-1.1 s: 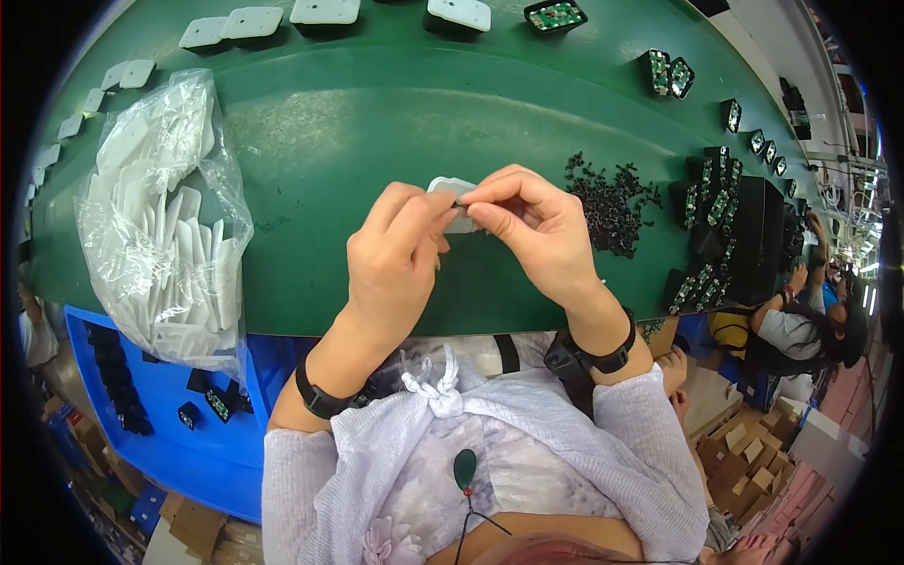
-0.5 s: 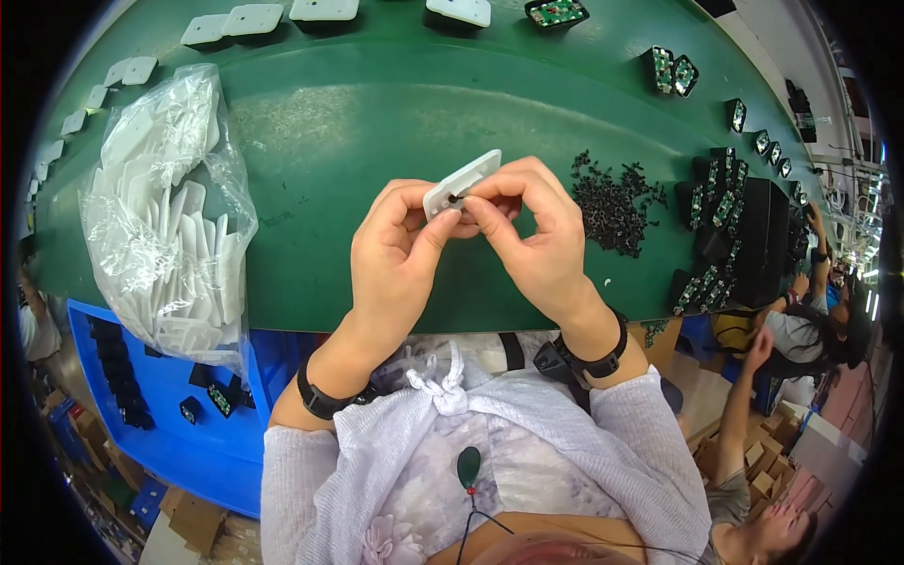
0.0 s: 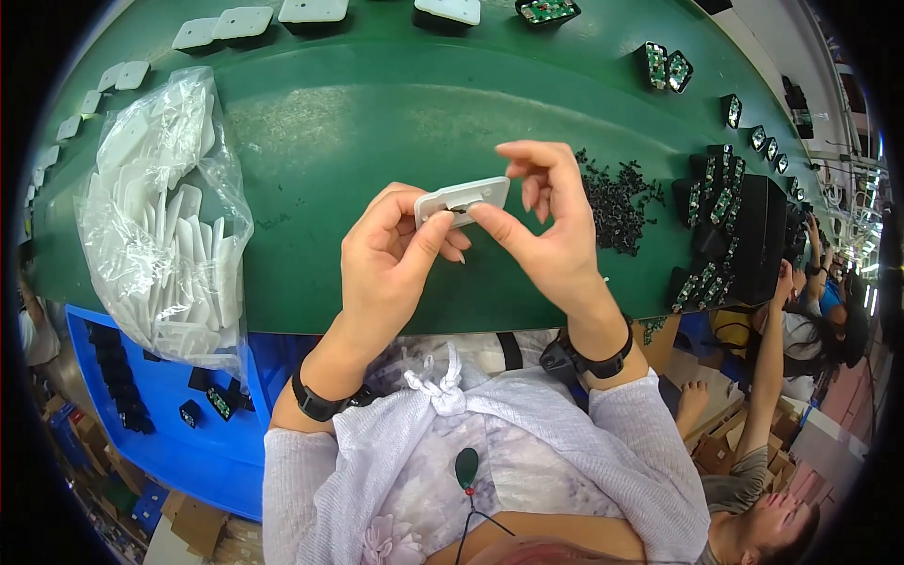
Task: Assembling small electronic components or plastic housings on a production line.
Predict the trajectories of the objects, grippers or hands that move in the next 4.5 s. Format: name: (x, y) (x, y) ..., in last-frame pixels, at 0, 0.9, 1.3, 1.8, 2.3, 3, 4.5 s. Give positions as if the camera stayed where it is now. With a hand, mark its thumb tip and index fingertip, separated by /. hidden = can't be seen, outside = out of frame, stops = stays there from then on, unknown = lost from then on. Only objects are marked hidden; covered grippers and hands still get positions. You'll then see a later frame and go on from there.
white plastic cover plate: (462, 201) (373, 195) (415, 176) (390, 174) hidden hidden (436, 208)
black housing with circuit board: (547, 11) (548, 8) (532, 87) (423, 176) (404, 175) (424, 174) (410, 192)
small black plastic button: (458, 209) (367, 186) hidden hidden hidden hidden hidden
left hand: (445, 215)/(448, 213) (357, 169)/(345, 151) (393, 207)/(412, 153) (367, 198)/(388, 144) (371, 209)/(405, 159) (404, 205)/(413, 151) (431, 229)/(412, 194)
right hand: (488, 200)/(510, 169) (555, 22)/outside (527, 94)/(532, 56) (472, 187)/(440, 145) (463, 189)/(426, 153) (469, 176)/(431, 140) (441, 198)/(429, 157)

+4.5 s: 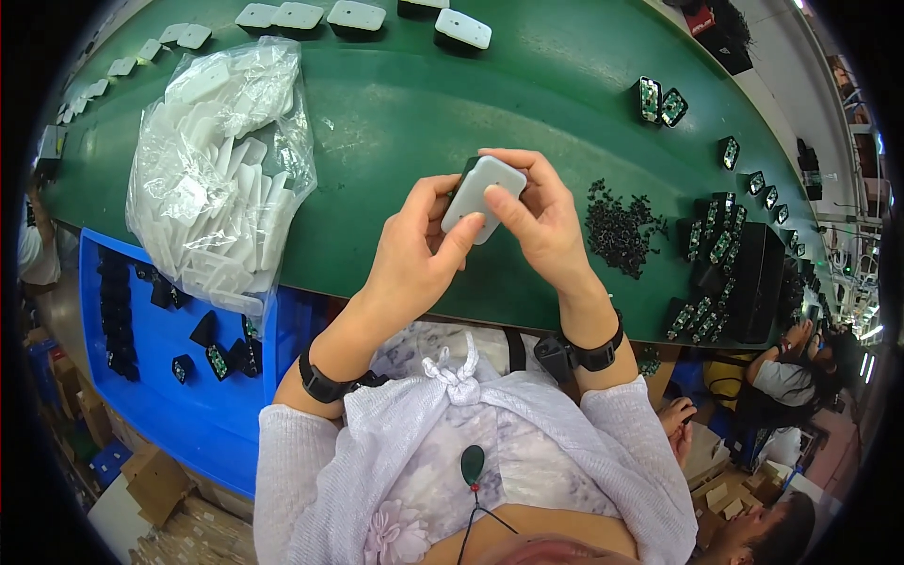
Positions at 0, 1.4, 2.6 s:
white plastic cover plate: (483, 199) (461, 217) (457, 217)
black housing with circuit board: (475, 172) (525, 181) (526, 181)
small black plastic button: hidden (469, 217) (466, 243)
left hand: (477, 215)/(462, 187) (449, 241)/(457, 172) (461, 234)/(453, 247)
right hand: (491, 188)/(484, 158) (540, 202)/(543, 169) (479, 259)/(476, 244)

